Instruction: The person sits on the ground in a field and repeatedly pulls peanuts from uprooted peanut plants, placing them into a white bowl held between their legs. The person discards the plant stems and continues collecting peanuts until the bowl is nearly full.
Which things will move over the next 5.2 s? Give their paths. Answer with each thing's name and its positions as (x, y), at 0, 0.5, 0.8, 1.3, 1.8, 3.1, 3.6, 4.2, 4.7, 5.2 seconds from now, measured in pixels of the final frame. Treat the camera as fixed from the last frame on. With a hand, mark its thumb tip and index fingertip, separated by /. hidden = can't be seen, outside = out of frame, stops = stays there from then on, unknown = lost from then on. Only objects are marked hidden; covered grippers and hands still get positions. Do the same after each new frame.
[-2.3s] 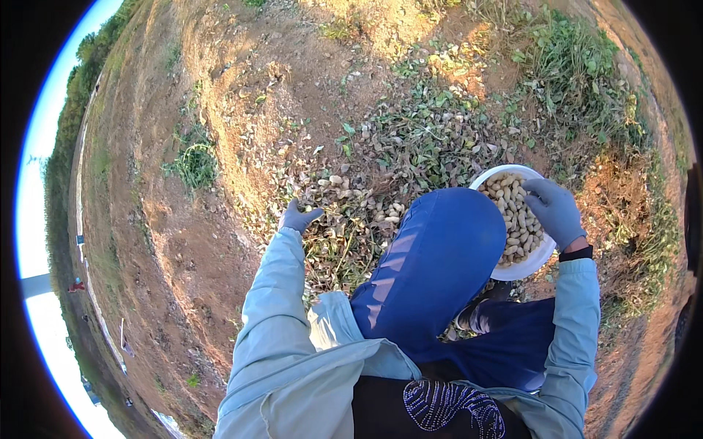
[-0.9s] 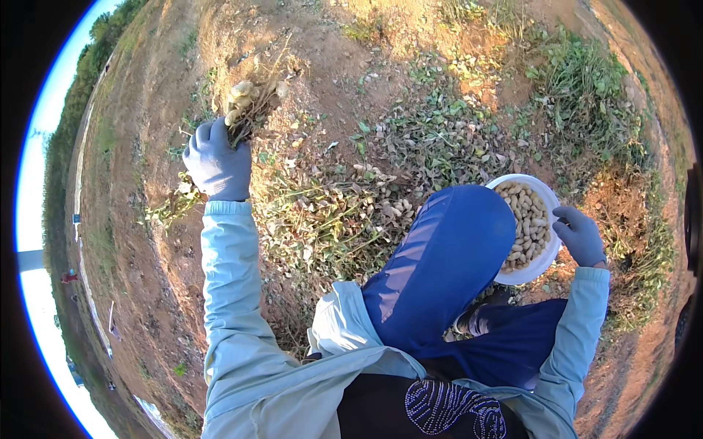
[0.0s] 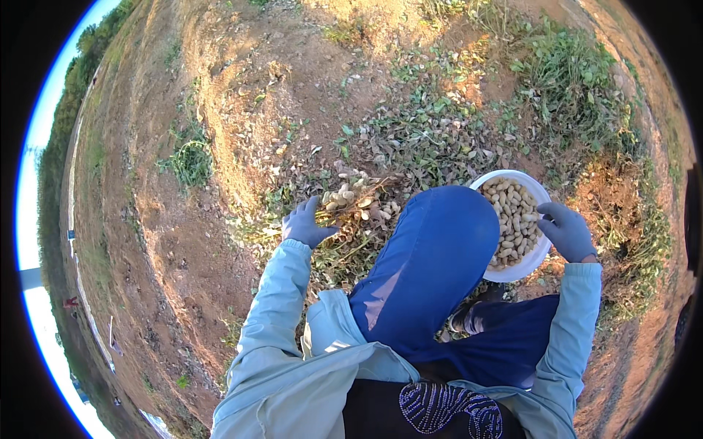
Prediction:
uprooted peanut plant: (321, 211) (308, 189) (301, 159) (406, 64) (530, 73) (527, 76) (532, 94) (511, 88) (486, 59) (489, 56)
left hand: (333, 228)/(316, 196) (312, 198)/(309, 188) (306, 167)/(310, 150) (409, 73)/(428, 65) (552, 39)/(575, 33) (573, 150)/(572, 134) (584, 164)/(583, 157) (578, 162)/(569, 144) (539, 147)/(554, 140) (550, 149)/(553, 136)
right hand: (542, 223)/(542, 210) (540, 222)/(541, 210) (534, 199)/(534, 186) (509, 136)/(516, 108) (596, 139)/(595, 134) (604, 157)/(599, 146) (608, 158)/(604, 147) (605, 148)/(611, 144) (601, 155)/(603, 149) (603, 153)/(601, 142)

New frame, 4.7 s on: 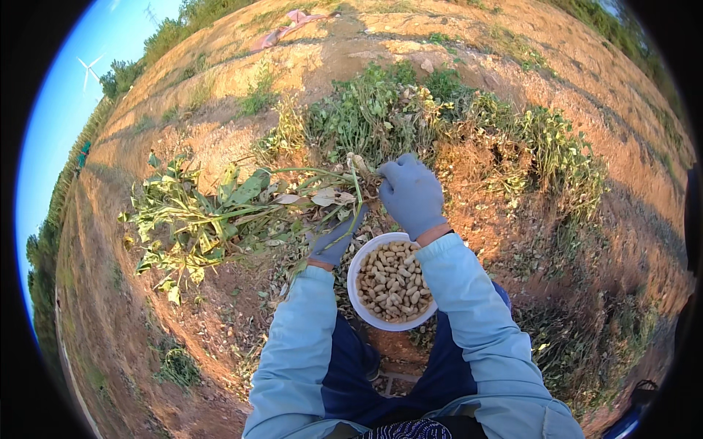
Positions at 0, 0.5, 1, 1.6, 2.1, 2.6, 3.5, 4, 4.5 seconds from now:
uprooted peanut plant: (269, 206) (271, 202) (274, 210) (282, 210) (271, 212) (272, 210) (277, 218) (294, 209) (282, 218)
left hand: (346, 224)/(356, 205) (355, 217)/(357, 202) (326, 185)/(330, 183) (351, 189)/(358, 187) (350, 194)/(354, 191) (356, 195)/(360, 195) (338, 187)/(346, 194) (331, 187)/(343, 198) (324, 181)/(342, 190)
right hand: (387, 180)/(386, 174) (385, 178)/(380, 172) (389, 230)/(393, 221) (366, 191)/(377, 184) (363, 194)/(373, 185) (366, 199)/(370, 194) (350, 211)/(361, 207) (372, 206)/(379, 196) (376, 215)/(377, 211)

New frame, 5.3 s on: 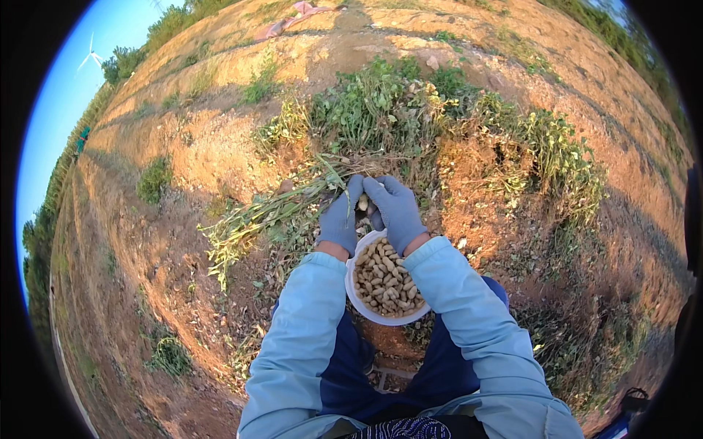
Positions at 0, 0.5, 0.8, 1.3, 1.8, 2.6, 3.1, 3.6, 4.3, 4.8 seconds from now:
uprooted peanut plant: (288, 204) (280, 205) (277, 207) (293, 214) (286, 169) (307, 201) (304, 202) (318, 202) (318, 203) (305, 225)
left hand: (353, 178)/(366, 190) (348, 184)/(356, 190) (330, 176)/(344, 180) (369, 186)/(374, 193) (361, 187)/(368, 188) (349, 178)/(367, 186) (338, 173)/(361, 175) (338, 169)/(379, 174) (340, 170)/(371, 169) (345, 170)/(391, 181)
right hand: (368, 183)/(366, 192) (361, 225)/(360, 211) (374, 235)/(373, 221) (376, 184)/(377, 180) (377, 197)/(380, 194) (365, 184)/(361, 196) (364, 190)/(360, 199) (362, 198)/(364, 196) (364, 213)/(365, 196) (360, 212)/(361, 194)

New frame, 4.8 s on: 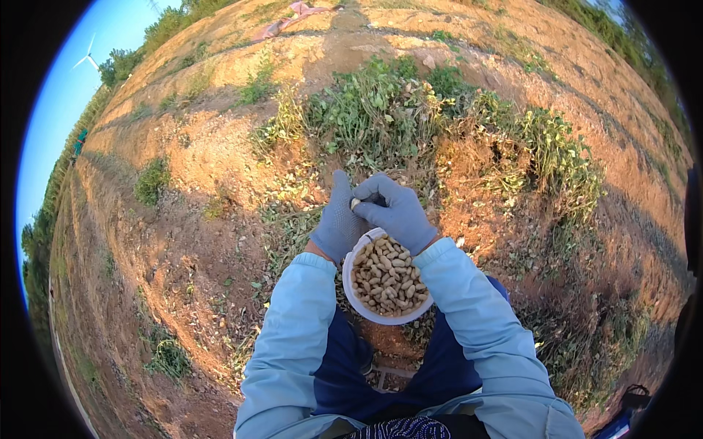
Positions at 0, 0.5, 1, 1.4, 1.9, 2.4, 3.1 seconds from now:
uprooted peanut plant: (302, 225) (303, 230) (305, 213) (284, 207) (294, 191) (309, 151) (273, 182)
left hand: (342, 170)/(388, 180) (356, 179)/(376, 185) (356, 179)/(368, 191) (328, 173)/(339, 199) (332, 179)/(339, 212) (348, 201)/(345, 226) (348, 189)/(352, 183)
right hand: (357, 211)/(359, 193) (363, 204)/(365, 192) (370, 210)/(370, 203) (372, 233)/(368, 228) (389, 199)/(387, 182) (387, 178)/(385, 173) (378, 192)/(376, 190)

